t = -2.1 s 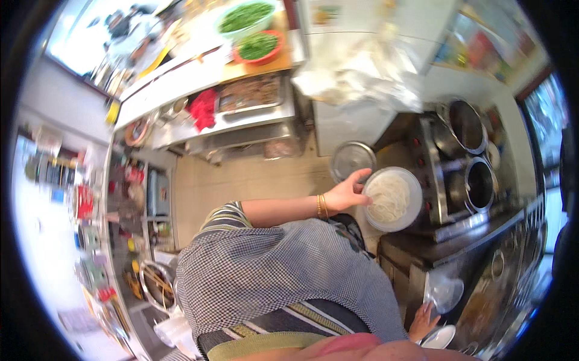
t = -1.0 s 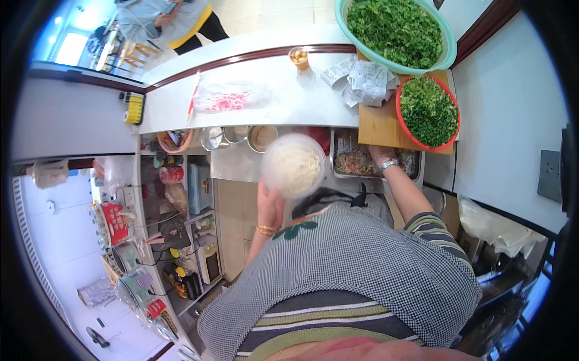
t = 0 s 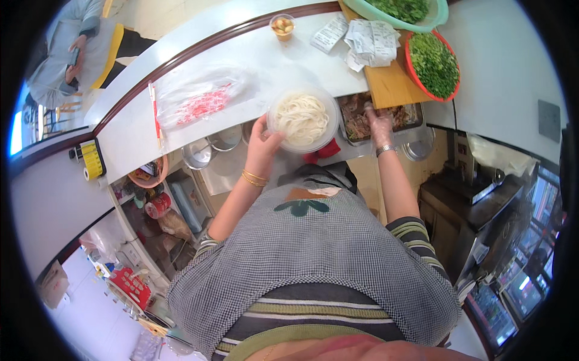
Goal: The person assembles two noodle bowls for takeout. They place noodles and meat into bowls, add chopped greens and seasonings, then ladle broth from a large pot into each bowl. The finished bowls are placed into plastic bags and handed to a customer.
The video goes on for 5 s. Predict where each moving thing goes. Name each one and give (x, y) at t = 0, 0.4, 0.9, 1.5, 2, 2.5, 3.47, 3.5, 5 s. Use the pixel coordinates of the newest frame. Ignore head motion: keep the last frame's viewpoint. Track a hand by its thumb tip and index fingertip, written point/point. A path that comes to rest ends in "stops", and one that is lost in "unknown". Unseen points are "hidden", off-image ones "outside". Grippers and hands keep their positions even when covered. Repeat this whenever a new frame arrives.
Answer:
clear plastic bowl of noodles: (303, 119) (307, 107) (308, 99) (297, 99) (301, 107) (309, 106) (314, 101) (314, 100) (322, 105)
slices of cooked meat: hidden (374, 115) (317, 96) (294, 95) (300, 104) (309, 102) (311, 101) (310, 100) (320, 105)
slices of cooked meat: hidden hidden hidden hidden (373, 116) (349, 114) (323, 100) (323, 99) (330, 103)
left hand: (282, 132)/(272, 113) (287, 119)/(276, 104) (294, 107)/(279, 94) (275, 114)/(266, 90) (279, 120)/(270, 95) (289, 117)/(273, 94) (288, 111)/(278, 90) (287, 111)/(278, 91) (301, 114)/(294, 95)
right hand: (366, 110)/(371, 107) (370, 112)/(371, 111) (325, 94)/(323, 85) (375, 127)/(376, 120) (368, 115)/(369, 115) (358, 103)/(354, 97) (383, 114)/(375, 112) (386, 118)/(378, 116) (375, 119)/(373, 119)

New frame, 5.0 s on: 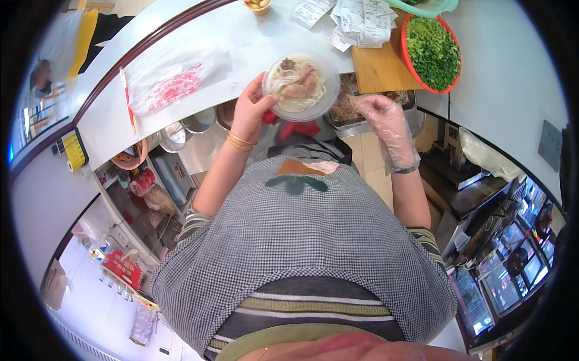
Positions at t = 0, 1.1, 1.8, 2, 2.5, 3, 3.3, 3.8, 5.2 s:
clear plastic bowl of noodles: (301, 86) (308, 65) (333, 56) (339, 52) (343, 25) (252, 100) (212, 155) (198, 174) (208, 150)
handful of chopped greens: hidden hidden hidden outside (352, 13) (246, 100) (211, 154) (196, 173) (207, 148)
slices of cooked meat: (299, 86) (306, 63) (331, 54) (337, 51) hidden hidden hidden hidden hidden
slices of cooked meat: (309, 84) (319, 62) (343, 52) (350, 48) hidden hidden hidden hidden hidden
left hand: (277, 97)/(271, 74) (277, 78)/(282, 62) (305, 68)/(307, 53) (312, 65)/(313, 48) (316, 37)/(316, 31) (232, 123)/(237, 107) (201, 175)/(200, 158) (195, 192)/(188, 178) (199, 168)/(199, 158)
right hand: (359, 105)/(357, 105) outside outside outside (367, 23)/(348, 5) (255, 139)/(235, 124) (230, 129)/(224, 114) (200, 128)/(203, 123) (262, 112)/(266, 113)

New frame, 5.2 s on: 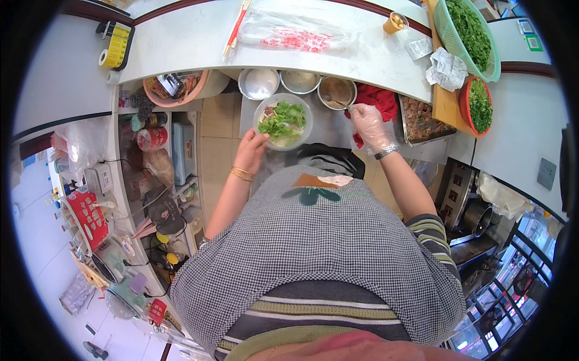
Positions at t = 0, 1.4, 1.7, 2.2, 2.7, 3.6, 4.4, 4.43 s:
clear plastic bowl of noodles: (283, 122) (431, 164) (451, 201) (458, 243) (466, 267) (463, 276) stops
long steel ladle: hidden hidden hidden (480, 294) (480, 294) (484, 294) (455, 293) (454, 293)
handful of chopped greens: (283, 118) (432, 164) (451, 202) (457, 244) (465, 268) (463, 276) stops
left hand: (266, 135)/(266, 126) (428, 161)/(428, 151) (451, 195)/(452, 191) (461, 236)/(460, 236) (469, 262)/(468, 261) (468, 270)/(464, 270) (465, 275)/(462, 274) (466, 275)/(462, 274)
right hand: (353, 108)/(352, 112) (431, 196)/(427, 194) (433, 238)/(429, 236) (453, 280)/(450, 278) (461, 300)/(460, 298) (477, 293)/(474, 294) (443, 292)/(443, 294) (442, 291)/(442, 293)

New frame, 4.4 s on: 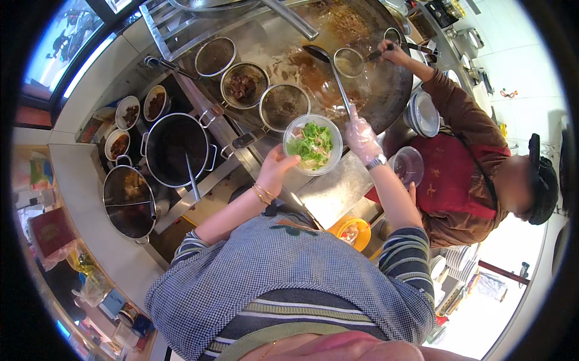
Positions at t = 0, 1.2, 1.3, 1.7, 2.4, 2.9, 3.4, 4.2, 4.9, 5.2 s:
clear plastic bowl of noodles: (313, 144) (312, 146) (311, 146) (311, 146) (311, 146) (309, 145) (309, 146) (313, 146) (305, 157) (294, 183)
long steel ladle: (339, 82) (369, 135) (370, 143) (357, 176) (364, 166) (361, 113) (355, 128) (355, 175) (365, 155) (347, 131)
handful of chopped greens: (312, 143) (311, 143) (312, 144) (308, 151) (308, 138) (310, 136) (309, 136) (302, 142) (306, 145) (292, 171)
left hand: (297, 157)/(296, 144) (291, 152)/(292, 147) (289, 152)/(290, 148) (286, 148)/(288, 147) (283, 152)/(285, 148) (285, 152)/(286, 148) (287, 152)/(288, 146) (287, 150)/(290, 149) (277, 168)/(281, 161) (273, 194)/(272, 179)
right hand: (350, 127)/(352, 111) (408, 192)/(394, 176) (412, 205)/(397, 189) (393, 245)/(384, 225) (388, 251)/(386, 227) (365, 156)/(369, 136) (372, 153)/(366, 150) (390, 249)/(382, 230) (385, 211)/(378, 191) (356, 187)/(360, 163)

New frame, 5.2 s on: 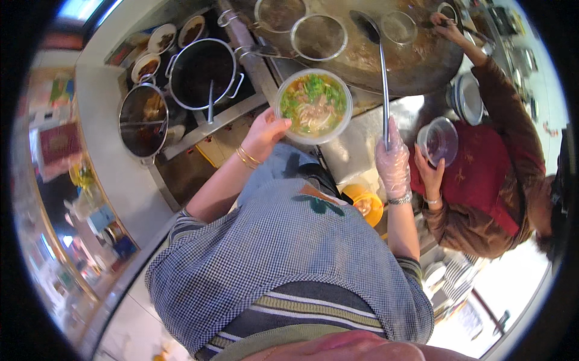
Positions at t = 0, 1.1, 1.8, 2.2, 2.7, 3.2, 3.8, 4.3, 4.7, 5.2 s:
clear plastic bowl of noodles: (314, 106) (263, 333) (267, 355) (258, 360) (254, 357) stops
clear round plastic lid: hidden hidden hidden hidden hidden hidden outside outside outside (255, 359)
clear round plastic lid: hidden hidden hidden hidden hidden hidden outside (273, 356) stops
handful of chopped greens: (314, 92) (258, 332) (266, 355) outside (252, 356) (251, 356) (251, 356) (251, 356) (251, 356) hidden
left hand: (289, 120)/(292, 107) (273, 319)/(265, 312) (275, 345)/(272, 342) (269, 356)/(267, 353) (301, 360)/(301, 358) outside outside (277, 356)/(277, 356) outside (259, 350)/(259, 349)
right hand: (383, 142)/(393, 116) (245, 309)/(245, 304) (256, 347)/(257, 344) (249, 354)/(250, 352) (249, 348)/(249, 344) (246, 356)/(243, 353) (251, 359)/(250, 358) (253, 360)/(252, 360) (250, 357)/(246, 354) (250, 351)/(243, 352)

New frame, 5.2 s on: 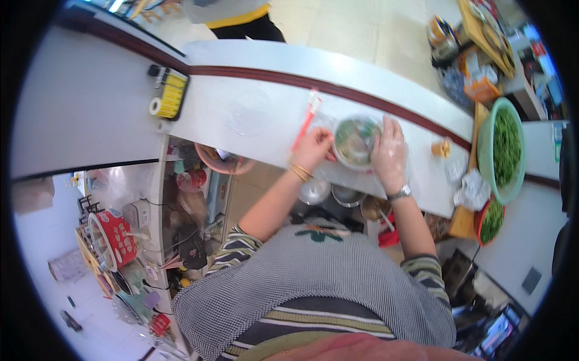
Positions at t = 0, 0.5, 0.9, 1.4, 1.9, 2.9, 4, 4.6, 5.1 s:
small plastic cup of pickled garlic: (441, 149) (441, 149) (441, 149) (441, 149) (441, 149) (385, 145) (364, 114) hidden hidden
left hand: (334, 137)/(333, 138) (336, 137)/(335, 136) (332, 133)/(327, 126) (378, 159)/(375, 117) (359, 166)/(378, 134) (365, 158)/(364, 117) (342, 116)/(333, 76) (447, 262)/(459, 259) (439, 309)/(443, 307)
right hand: (370, 136)/(381, 119) (341, 161)/(347, 117) (339, 124)/(343, 95) (387, 141)/(388, 130) (383, 143)/(385, 133) (382, 149)/(387, 131) (394, 285)/(407, 286) (416, 320)/(416, 318) (421, 347)/(417, 344)

